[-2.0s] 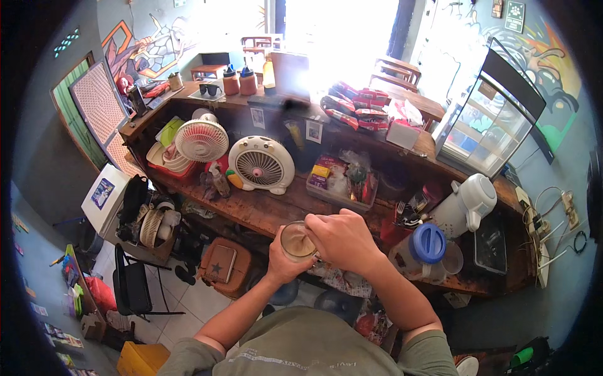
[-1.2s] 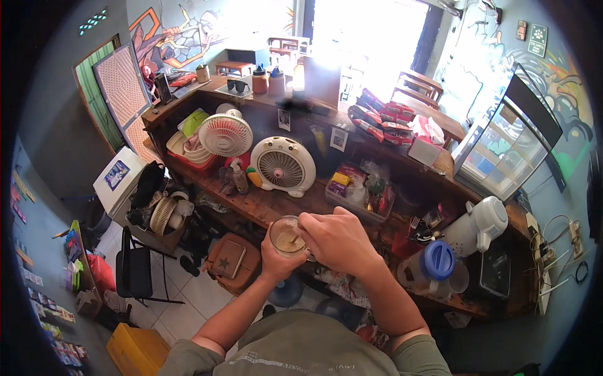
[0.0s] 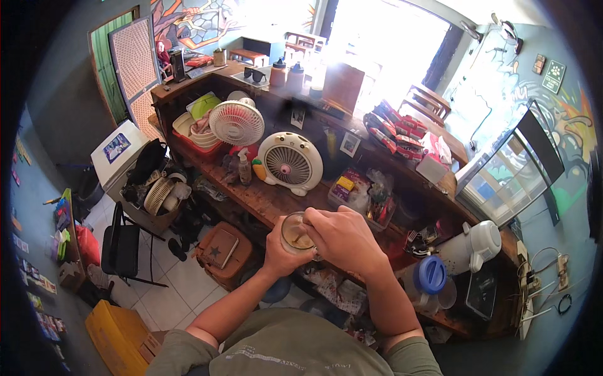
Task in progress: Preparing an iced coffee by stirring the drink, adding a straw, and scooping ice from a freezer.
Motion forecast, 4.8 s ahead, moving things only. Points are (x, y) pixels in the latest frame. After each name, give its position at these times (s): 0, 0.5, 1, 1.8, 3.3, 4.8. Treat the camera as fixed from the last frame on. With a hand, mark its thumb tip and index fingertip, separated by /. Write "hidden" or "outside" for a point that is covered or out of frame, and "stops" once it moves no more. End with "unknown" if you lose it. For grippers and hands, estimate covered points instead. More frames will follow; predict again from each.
glass mug of coffee: (299, 233) (299, 231) (307, 238) (317, 245) (319, 225) (326, 241)
metal spoon: (301, 236) (307, 233) (310, 231) (326, 244) (328, 220) (334, 232)
left hand: (316, 249)/(302, 221) (316, 247)/(301, 221) (322, 255)/(308, 228) (331, 262)/(322, 235) (332, 246)/(323, 216) (337, 259)/(330, 230)
right hand: (309, 231)/(317, 226) (312, 225)/(321, 221) (316, 222)/(326, 218) (330, 235)/(339, 231) (339, 223)/(349, 221) (347, 226)/(355, 224)

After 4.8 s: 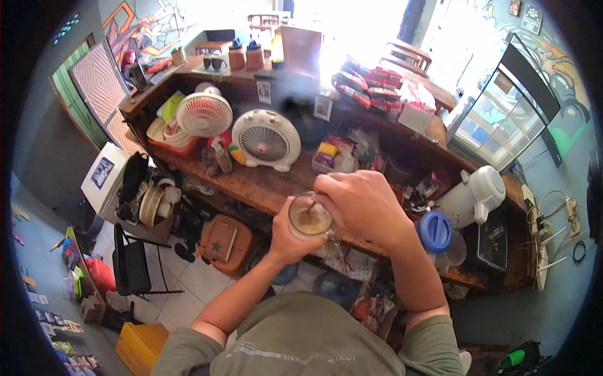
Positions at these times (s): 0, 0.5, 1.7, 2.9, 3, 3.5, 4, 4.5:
glass mug of coffee: (310, 216) (309, 214) (307, 214) (296, 211) (297, 210) (293, 207) stops
metal spoon: (310, 207) (314, 210) (313, 204) (298, 208) (298, 207) (294, 199) (300, 199) (287, 206)
left hand: (325, 234)/(312, 204) (324, 236)/(313, 203) (324, 232)/(309, 202) (315, 227)/(301, 197) (316, 227)/(301, 197) (312, 224)/(296, 196) stops
right hand: (322, 197)/(332, 193) (323, 208)/(336, 204) (321, 197)/(334, 196) (304, 197)/(315, 194) (302, 194)/(314, 191) (298, 188)/(309, 185) (307, 190)/(317, 185) (297, 197)/(309, 191)

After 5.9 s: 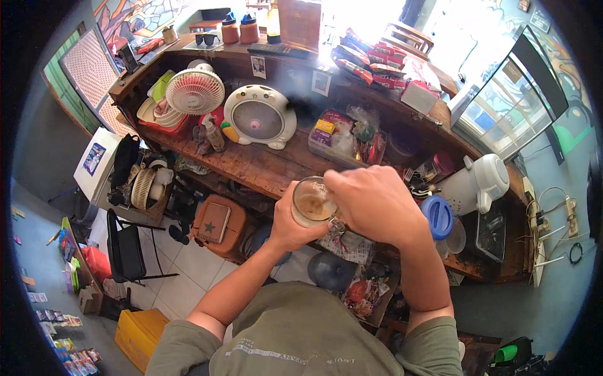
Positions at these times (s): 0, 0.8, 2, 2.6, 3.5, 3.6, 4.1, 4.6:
glass mug of coffee: (314, 201) (328, 201) (356, 238) (271, 225) (306, 194) (320, 187) (337, 167) (336, 169)
metal spoon: (326, 196) (362, 211) (454, 244) hidden hidden hidden hidden hidden
left hand: (332, 222)/(318, 190) (342, 222)/(333, 194) (367, 255)/(363, 226) (286, 248)/(274, 214) (293, 215)/(303, 176) (297, 175)/(307, 152) (288, 77)/(290, 77) (286, 78)/(287, 77)
right hand: (341, 196)/(343, 189) (401, 223)/(409, 228) (472, 245)/(477, 241) (282, 274)/(296, 250) (303, 212)/(324, 225) (315, 206)/(336, 217) (334, 184)/(351, 196) (334, 186)/(352, 198)

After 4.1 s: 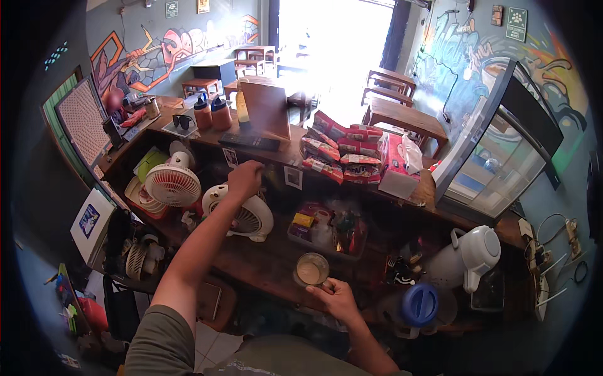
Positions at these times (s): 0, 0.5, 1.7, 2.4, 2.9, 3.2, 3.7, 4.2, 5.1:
glass mug of coffee: (312, 270) (312, 269) (308, 263) (305, 259) (301, 257) (302, 256) (279, 266) (269, 261) (280, 265)
yellow straw: hidden hidden hidden hidden (268, 177) (247, 168) (219, 253) (201, 272) (201, 272)
left hand: (261, 170)/(263, 168) (260, 170)/(261, 167) (262, 176)/(261, 167) (268, 178)/(265, 172) (263, 175)/(263, 169) (217, 168)/(206, 150) (191, 243)/(176, 215) (220, 279)/(215, 246) (240, 312)/(248, 293)
right hand: (309, 287)/(328, 295) (310, 286)/(330, 295) (308, 282)/(328, 291) (306, 276)/(326, 285) (303, 275)/(325, 281) (303, 274)/(322, 282) (282, 283)/(302, 290) (267, 274)/(281, 285) (367, 271)/(379, 270)

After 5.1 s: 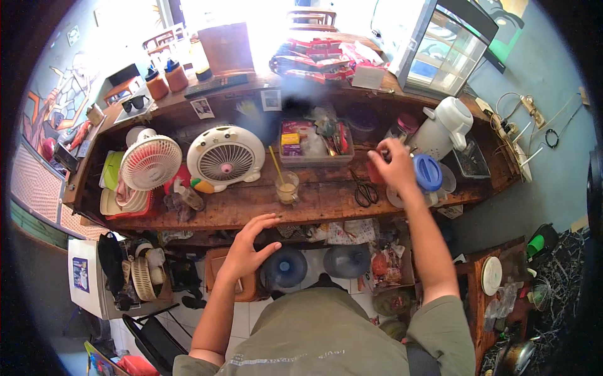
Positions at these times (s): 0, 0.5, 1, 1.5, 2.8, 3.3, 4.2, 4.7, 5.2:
knife with black and white handle: hidden (401, 153) (429, 133) (287, 281) outside outside outside (130, 371) (112, 357)
black folding chair: (155, 340) (155, 340) (155, 340) (155, 340) (155, 340) (165, 343) (200, 353) (220, 337) (200, 345)
left hand: (280, 245)/(278, 220) (333, 228)/(330, 206) (318, 239)/(311, 225) (237, 342)/(225, 335) outside outside outside/(124, 375) (132, 374)/(130, 370) (116, 361)/(112, 356)
right hand: (372, 156)/(381, 151) (402, 153)/(404, 149) (438, 122)/(446, 127) (276, 265)/(293, 255) (130, 354)/(132, 345) (157, 333)/(159, 320) (215, 355)/(223, 349) (250, 355)/(260, 351) (180, 364)/(185, 356)

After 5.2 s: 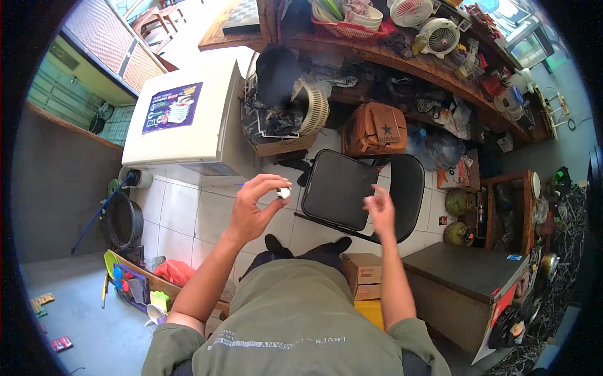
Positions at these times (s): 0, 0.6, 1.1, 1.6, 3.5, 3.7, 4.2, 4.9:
knife with black and white handle: (283, 193) (314, 192) (317, 181) (258, 180) (186, 106) (173, 114) stops
white chest freezer lid: (179, 113) (179, 113) (179, 113) (181, 118) (179, 40) stops
translucent plastic ice bag: hidden hidden hidden hidden (174, 126) (159, 119) (157, 123) (149, 118)
left hand: (287, 201)/(288, 186) (280, 189)/(275, 165) (182, 158)/(187, 164) (165, 154)/(182, 163) (170, 127)/(169, 128) (140, 134)/(141, 136) (146, 129)/(145, 122) (132, 119)/(130, 122)
right hand: (366, 202)/(375, 188) (308, 202)/(309, 191) (310, 186)/(312, 176) (250, 185)/(255, 175) (185, 111)/(189, 106) (170, 118)/(173, 114) (176, 118)/(176, 115) (176, 117)/(184, 113)

